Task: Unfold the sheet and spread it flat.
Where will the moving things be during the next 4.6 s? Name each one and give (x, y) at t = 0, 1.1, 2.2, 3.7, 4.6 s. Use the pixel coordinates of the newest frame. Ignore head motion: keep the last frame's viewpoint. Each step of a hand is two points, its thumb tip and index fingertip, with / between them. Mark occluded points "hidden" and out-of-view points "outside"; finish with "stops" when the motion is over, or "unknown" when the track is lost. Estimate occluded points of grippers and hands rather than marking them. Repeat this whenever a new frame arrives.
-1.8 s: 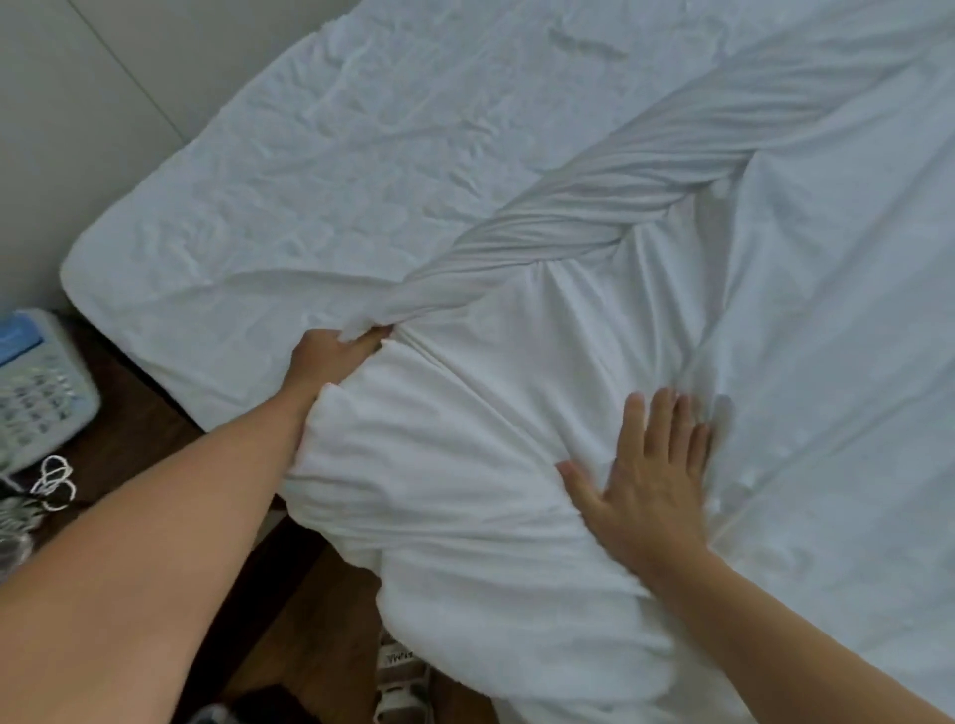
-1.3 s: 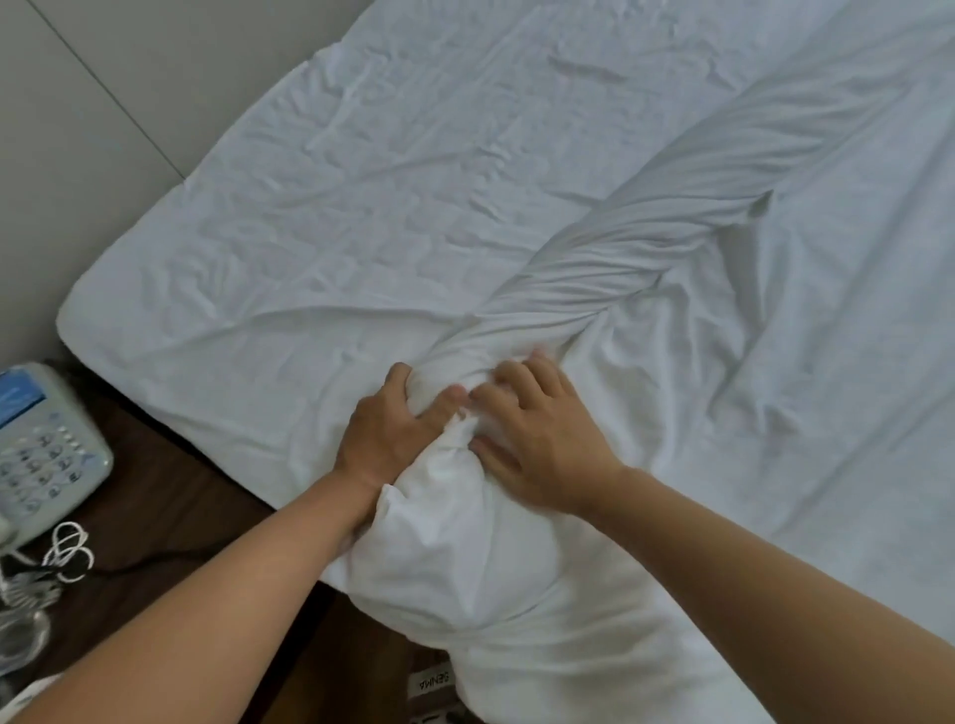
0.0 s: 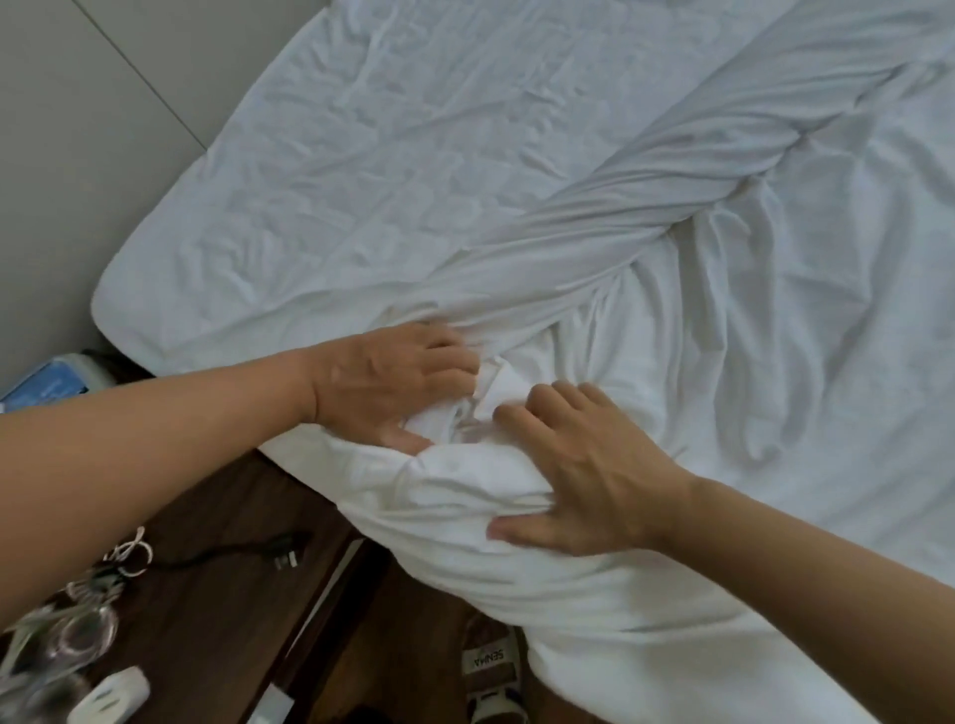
white top sheet: (761, 373) (724, 383) (684, 414) (700, 450) (754, 360)
left hand: (449, 441)/(474, 383) (339, 397)/(373, 396) (262, 444)/(298, 456) (379, 418)/(342, 407) (377, 392)/(292, 379)
right hand: (489, 522)/(512, 431) (401, 511)/(409, 516) (417, 258)/(447, 246) (428, 221)/(426, 175) (540, 543)/(541, 541)

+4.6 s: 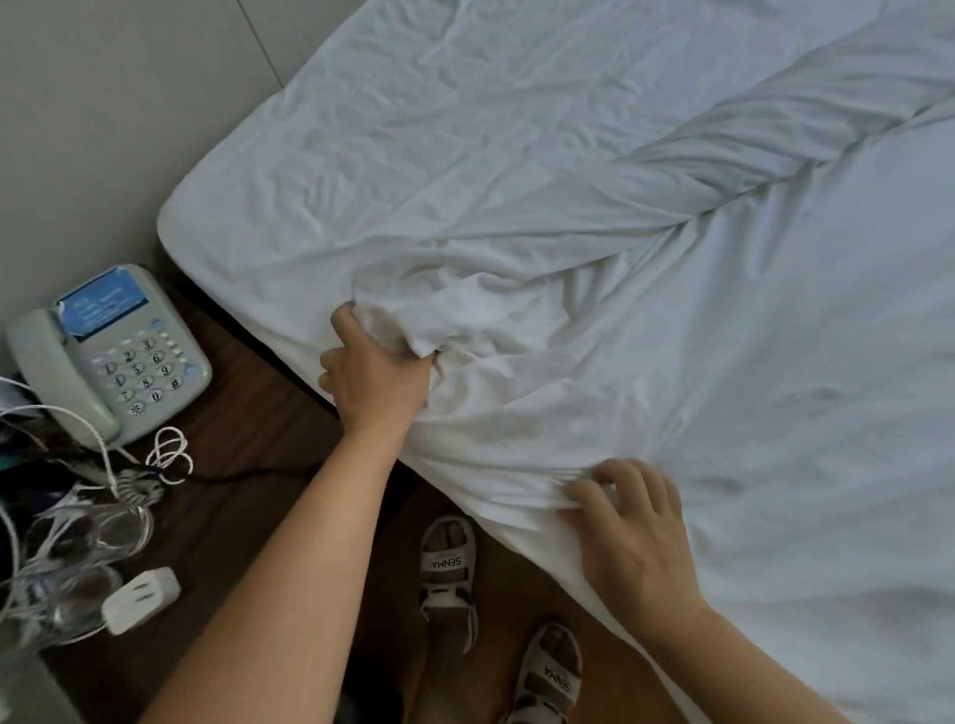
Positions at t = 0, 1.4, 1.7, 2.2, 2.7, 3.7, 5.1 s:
white top sheet: (776, 373) (629, 300) (697, 169) outside outside stops
left hand: (447, 336)/(365, 313) (452, 216)/(424, 217) (442, 216)/(414, 223) (509, 379)/(506, 322) outside unknown
right hand: (584, 496)/(583, 495) (476, 132)/(521, 169) (508, 138)/(526, 130) (605, 502)/(617, 444) outside unknown

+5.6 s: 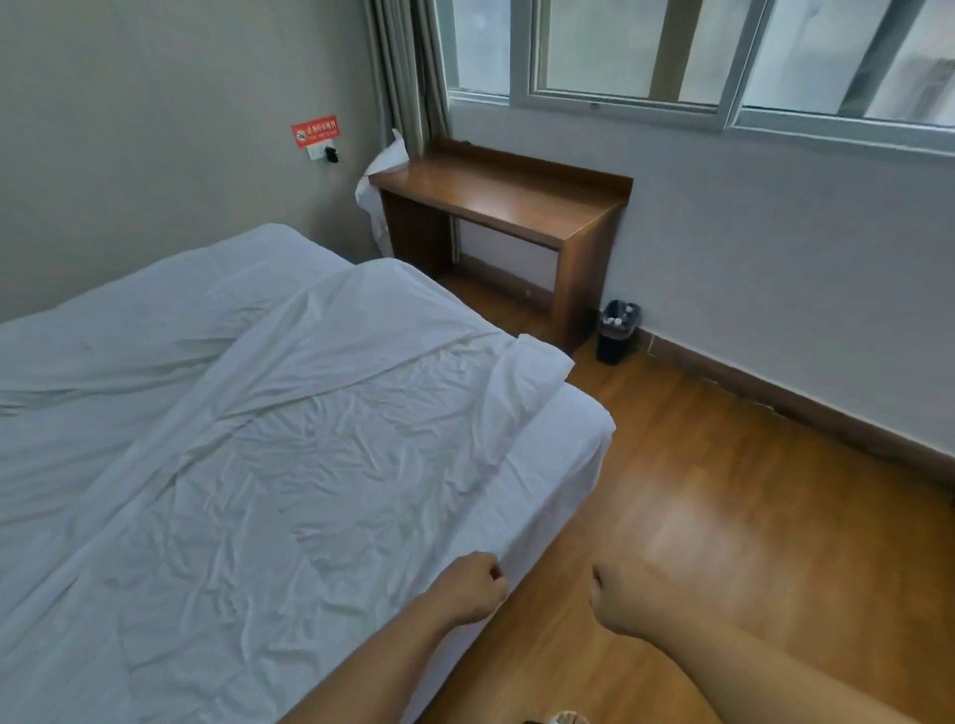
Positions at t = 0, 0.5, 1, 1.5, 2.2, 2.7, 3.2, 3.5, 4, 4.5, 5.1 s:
white top sheet: (194, 478) (194, 478) (194, 478) (194, 478) (194, 478) (261, 293) (283, 284) (307, 280) (340, 293) (346, 322) (343, 311)
left hand: (504, 580)/(499, 592) (603, 365)/(598, 377) (575, 300)/(575, 311) (481, 246)/(485, 254) (402, 253)/(407, 256) (331, 277)/(315, 276) (363, 279)/(355, 275) (366, 258)/(356, 268) (416, 270)/(417, 272) (438, 305)/(432, 309) (383, 274)/(367, 278)
right hand: (595, 574)/(608, 591) (662, 351)/(673, 350) (603, 276)/(604, 284) (506, 225)/(517, 229) (392, 232)/(401, 234) (355, 272)/(358, 269) (387, 268)/(387, 258) (371, 257)/(365, 258) (414, 265)/(422, 269) (383, 280)/(372, 273) (368, 270)/(363, 264)

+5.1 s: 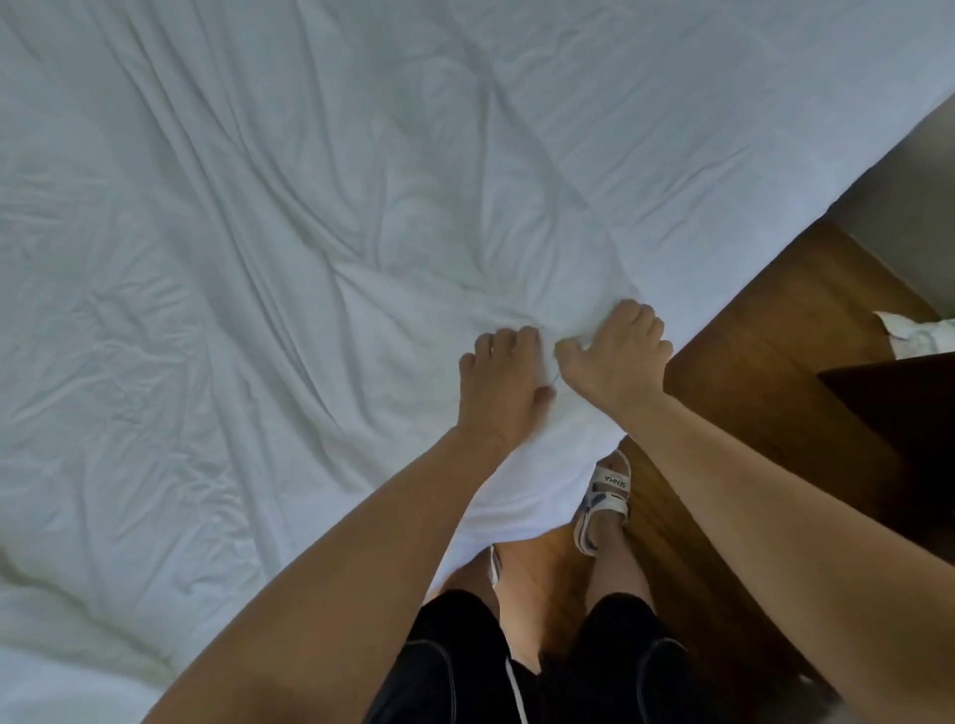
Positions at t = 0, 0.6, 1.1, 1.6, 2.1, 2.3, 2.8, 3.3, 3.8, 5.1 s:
white top sheet: (269, 313) (296, 323) (335, 324) (381, 298) (379, 307) (398, 295) (425, 260) (461, 249) (494, 223) (562, 140)
left hand: (547, 389)/(526, 344) (485, 485)/(491, 493) (620, 422)/(610, 414) (611, 409)/(620, 385) (663, 427)/(670, 407) (685, 379)/(684, 396) (660, 333)/(674, 321) (772, 296)/(761, 273) (749, 331)/(759, 303) (819, 204)/(809, 166)
right hand: (566, 342)/(620, 319) (587, 265)/(624, 275) (573, 347)/(615, 254) (685, 264)/(695, 245) (681, 243)/(701, 212) (731, 210)/(723, 211) (720, 219)/(753, 201) (759, 204)/(810, 155) (826, 156)/(807, 172) (914, 73)/(933, 71)

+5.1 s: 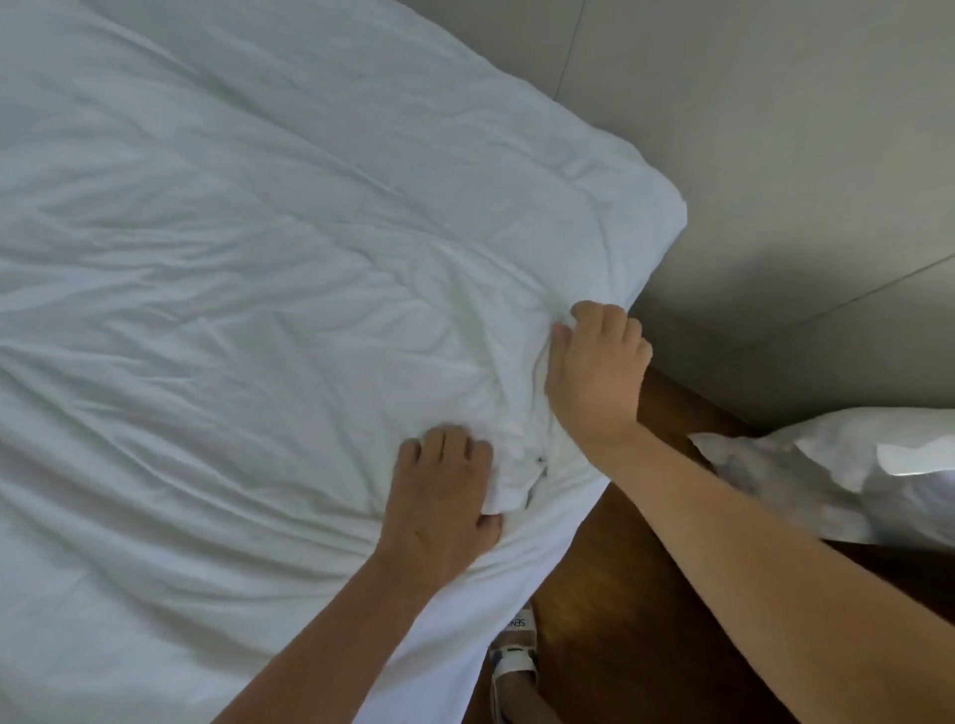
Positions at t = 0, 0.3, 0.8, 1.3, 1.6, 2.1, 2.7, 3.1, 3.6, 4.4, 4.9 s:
white top sheet: (239, 388) (295, 368) (335, 339) (331, 341) (349, 343) (401, 289) (417, 288) (397, 273) (413, 255) (467, 212) (400, 191)
left hand: (498, 517)/(474, 465) (526, 498)/(539, 443) (536, 471)/(560, 459) (555, 487)/(567, 467) (565, 497)/(567, 486) (609, 378)/(601, 322) (629, 379)/(583, 355) (609, 422)/(606, 362) (582, 409)/(570, 348) (672, 251)/(624, 256) (500, 120)/(472, 151)
right hand: (558, 332)/(582, 321) (581, 350)/(583, 333) (552, 345)/(544, 348) (553, 335)/(595, 296) (603, 300)/(590, 315) (629, 260)/(644, 285) (664, 304)/(636, 295) (603, 252)/(608, 265) (605, 158)/(632, 187) (706, 176)/(653, 190) (681, 242)/(665, 273)

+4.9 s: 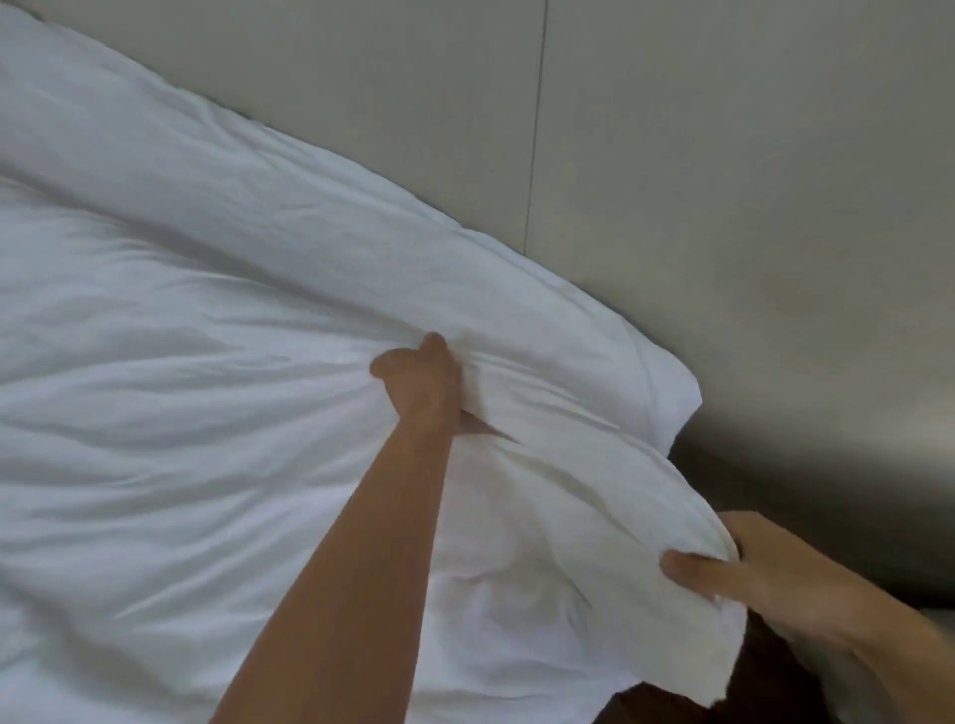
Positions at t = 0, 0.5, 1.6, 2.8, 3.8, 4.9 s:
white top sheet: (269, 478) (346, 454) (324, 521) (366, 476) (374, 441) (430, 376)
left hand: (431, 324)/(407, 349) (633, 373)/(582, 332) (698, 606)/(703, 463) (706, 551)/(634, 475) (391, 362)/(395, 309) (386, 184)/(341, 203)
right hand: (650, 563)/(648, 549) (645, 436)/(605, 434) (664, 530)/(596, 528) (650, 437)/(656, 425) (619, 458)/(651, 463) (677, 389)/(737, 384)

